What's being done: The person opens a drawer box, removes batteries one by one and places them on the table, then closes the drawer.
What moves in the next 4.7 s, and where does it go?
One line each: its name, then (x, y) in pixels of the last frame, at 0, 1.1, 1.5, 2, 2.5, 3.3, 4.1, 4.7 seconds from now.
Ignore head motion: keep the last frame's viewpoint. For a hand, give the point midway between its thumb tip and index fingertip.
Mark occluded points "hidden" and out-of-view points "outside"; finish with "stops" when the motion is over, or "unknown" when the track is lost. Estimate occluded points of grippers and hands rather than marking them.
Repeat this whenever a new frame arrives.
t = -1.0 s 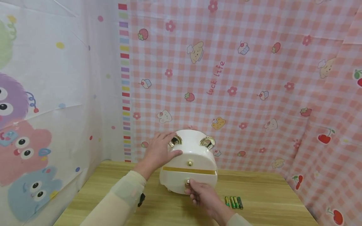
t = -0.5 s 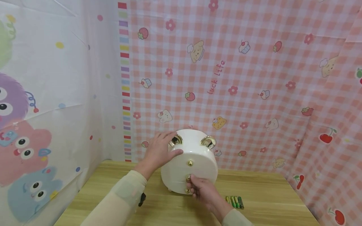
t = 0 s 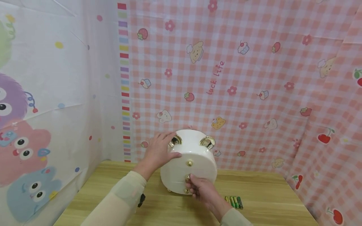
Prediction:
right hand: (186, 174) (187, 180) (186, 188) (184, 187) (184, 188) (184, 188) stops

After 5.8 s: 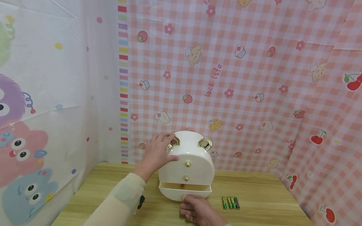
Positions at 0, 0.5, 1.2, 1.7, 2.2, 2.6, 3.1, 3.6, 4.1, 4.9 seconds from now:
white rounded bottom drawer with gold knob: (185, 192) (185, 193) (185, 194) (185, 195) (185, 197) (185, 198) (185, 199) (185, 200) stops
right hand: (182, 195) (181, 198) (181, 201) (181, 203) (181, 205) (181, 207) (181, 208) (181, 210) (181, 212) (181, 215)

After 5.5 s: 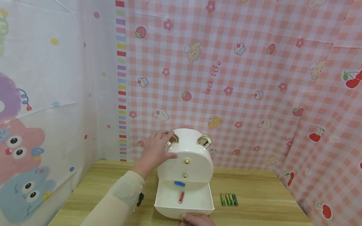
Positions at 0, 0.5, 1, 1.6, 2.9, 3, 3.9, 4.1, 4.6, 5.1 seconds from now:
red battery: (182, 197) (182, 197) (182, 197) (182, 197) (180, 197) (180, 197) (179, 196) (180, 196) (183, 195) (190, 193)
right hand: (180, 214) (181, 217) (186, 195) (181, 195) (180, 197) (179, 197) (178, 194) (177, 194) (180, 193) (187, 191)

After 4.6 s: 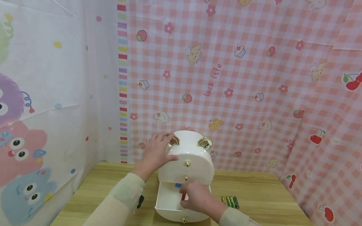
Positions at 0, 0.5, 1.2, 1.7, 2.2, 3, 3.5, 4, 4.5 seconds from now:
red battery: (183, 196) (191, 194) (205, 194) (217, 191) (226, 190) (239, 191) (242, 197) (241, 200) (240, 201)
right hand: (180, 195) (187, 193) (201, 192) (212, 191) (220, 188) (232, 189) (235, 193) stops

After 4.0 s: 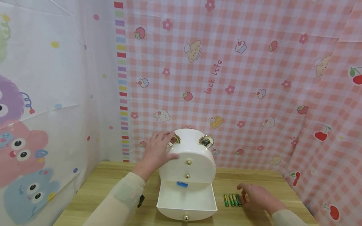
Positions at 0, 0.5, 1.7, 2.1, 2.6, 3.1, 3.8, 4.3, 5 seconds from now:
right hand: (237, 193) (237, 194) (236, 195) (236, 196) (236, 196) (232, 196) (220, 195) (211, 193) (193, 195)

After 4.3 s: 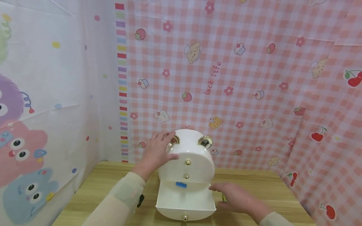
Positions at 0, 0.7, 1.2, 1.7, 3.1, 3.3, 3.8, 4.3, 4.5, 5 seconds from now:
blue battery: (181, 185) (181, 185) (181, 185) (179, 184) hidden hidden (183, 196) (183, 196) (184, 197) (185, 199)
right hand: (210, 193) (192, 195) (181, 194) (179, 191) (182, 193) (183, 194) (182, 194) (181, 198) stops

